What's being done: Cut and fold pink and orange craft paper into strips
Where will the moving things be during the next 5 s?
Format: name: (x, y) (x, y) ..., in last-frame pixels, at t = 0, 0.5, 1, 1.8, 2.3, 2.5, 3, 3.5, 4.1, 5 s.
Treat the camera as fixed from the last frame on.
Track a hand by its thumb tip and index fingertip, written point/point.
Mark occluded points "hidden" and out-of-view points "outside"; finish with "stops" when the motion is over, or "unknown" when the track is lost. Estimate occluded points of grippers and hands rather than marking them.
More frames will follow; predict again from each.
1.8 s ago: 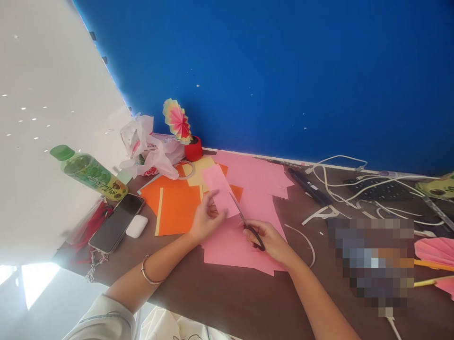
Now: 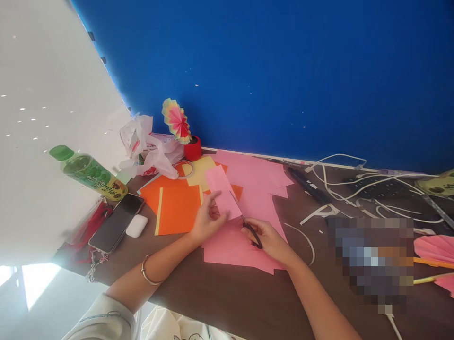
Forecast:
small pink paper rectangle: (223, 192) (223, 193) (224, 193) (226, 196) (226, 196) (226, 196) (229, 199) (237, 208) stops
left hand: (229, 211)/(221, 194) (229, 211)/(221, 194) (230, 212)/(222, 194) (232, 214)/(225, 195) (232, 215)/(225, 196) (232, 215)/(225, 197) (234, 219)/(229, 199) (238, 230)/(236, 208) stops
right hand: (240, 227)/(242, 232) (241, 227)/(243, 231) (240, 226)/(246, 232) (241, 226)/(250, 233) (241, 228)/(251, 233) (241, 227)/(250, 232) (243, 226)/(253, 232) (247, 220)/(251, 229) stops

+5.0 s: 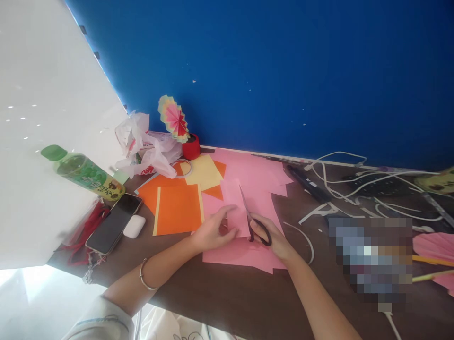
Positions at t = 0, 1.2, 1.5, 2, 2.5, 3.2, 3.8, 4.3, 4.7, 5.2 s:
black-handled scissors: (250, 216) (248, 224) (247, 224) (247, 224) (247, 223) (246, 223) (245, 222) (245, 222) (244, 223) (248, 225)
small pink paper rectangle: (235, 208) (231, 218) (231, 218) (230, 218) (230, 218) (230, 217) (230, 218) (230, 218) (230, 219) (232, 223)
left hand: (236, 230)/(235, 208) (226, 207)/(225, 201) (226, 207)/(225, 202) (226, 206)/(225, 202) (226, 207)/(226, 202) (226, 206)/(225, 202) (226, 206)/(225, 201) (226, 206)/(225, 201) (224, 204)/(225, 202) (225, 205)/(228, 209)
right hand: (248, 219)/(252, 229) (243, 227)/(243, 235) (243, 226)/(241, 234) (242, 226)/(238, 233) (243, 227)/(240, 233) (242, 227)/(237, 231) (241, 227)/(235, 230) (241, 227)/(235, 230) (241, 228)/(238, 233) (244, 228)/(241, 235)

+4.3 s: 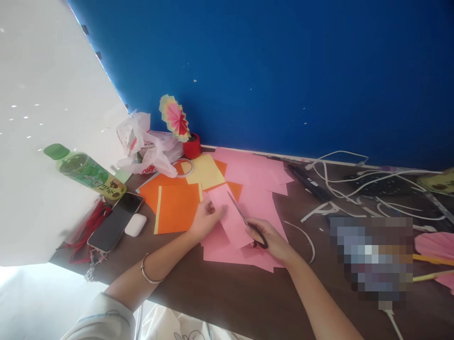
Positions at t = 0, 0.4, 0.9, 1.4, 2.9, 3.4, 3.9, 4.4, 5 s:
small pink paper rectangle: (231, 216) (230, 217) (233, 221) stops
left hand: (227, 205)/(226, 200) (225, 202)/(226, 201) (226, 204)/(228, 208) (229, 207)/(230, 212) stops

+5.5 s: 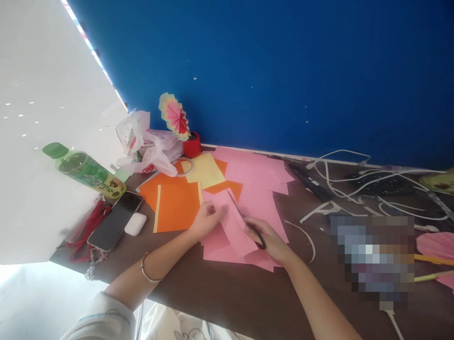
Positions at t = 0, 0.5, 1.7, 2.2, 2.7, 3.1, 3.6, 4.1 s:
small pink paper rectangle: (235, 224) (237, 228) (238, 232) stops

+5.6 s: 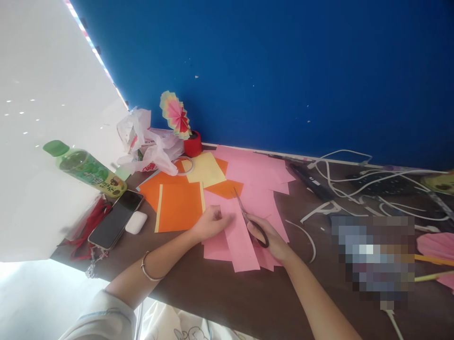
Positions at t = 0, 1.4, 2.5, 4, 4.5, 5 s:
black-handled scissors: (248, 220) (246, 220) (298, 200) (302, 204) stops
small pink paper rectangle: (239, 234) (240, 235) (192, 191) (175, 198) (178, 198) (209, 189)
orange sheet with yellow borders: (180, 207) (180, 207) (180, 207) (166, 216) (172, 208) (207, 202)
thin pink paper strip: hidden hidden (268, 222) (268, 211) (256, 215) (251, 209)
left hand: (235, 214)/(233, 221) (236, 214)/(228, 223) (185, 180)/(181, 169) (199, 205)/(203, 188) (200, 208)/(211, 195) (216, 211)/(222, 202)
right hand: (244, 222)/(237, 224) (242, 223)/(233, 218) (284, 202)/(303, 192) (269, 210)/(267, 210) (256, 214)/(253, 217) (259, 213)/(251, 209)

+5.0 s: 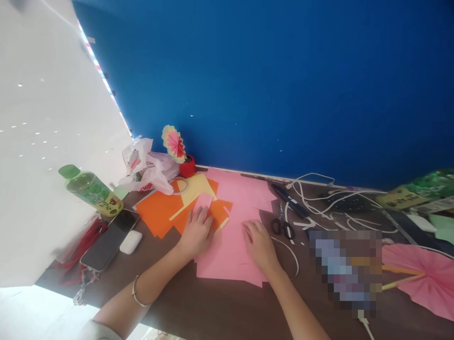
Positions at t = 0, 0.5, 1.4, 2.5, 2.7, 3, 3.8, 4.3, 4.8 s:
small pink paper rectangle: (201, 207) (206, 205) (189, 197) (187, 200) (187, 200) (187, 200) (192, 195) stops
orange sheet with yellow borders: (199, 220) (205, 226) (212, 226) (215, 229) (218, 231) (218, 234) (218, 234) (218, 234) (223, 229)
thin pink paper strip: (239, 226) (230, 218) (236, 221) (247, 218) (248, 219) (224, 227) (217, 229) (218, 227) (225, 223)
left hand: (208, 228)/(213, 219) (212, 228)/(215, 216) (199, 215)/(195, 203) (217, 233)/(211, 217) (221, 239)/(218, 219) (211, 224)/(217, 219) (194, 211)/(197, 203) (198, 215)/(201, 205) (206, 220)/(206, 207)
right hand: (246, 230)/(239, 226) (231, 238)/(224, 226) (239, 232)/(233, 224) (258, 228)/(249, 224) (258, 227)/(250, 223) (242, 234)/(232, 235) (237, 238)/(226, 233) (237, 237)/(227, 233) (241, 232)/(233, 229)

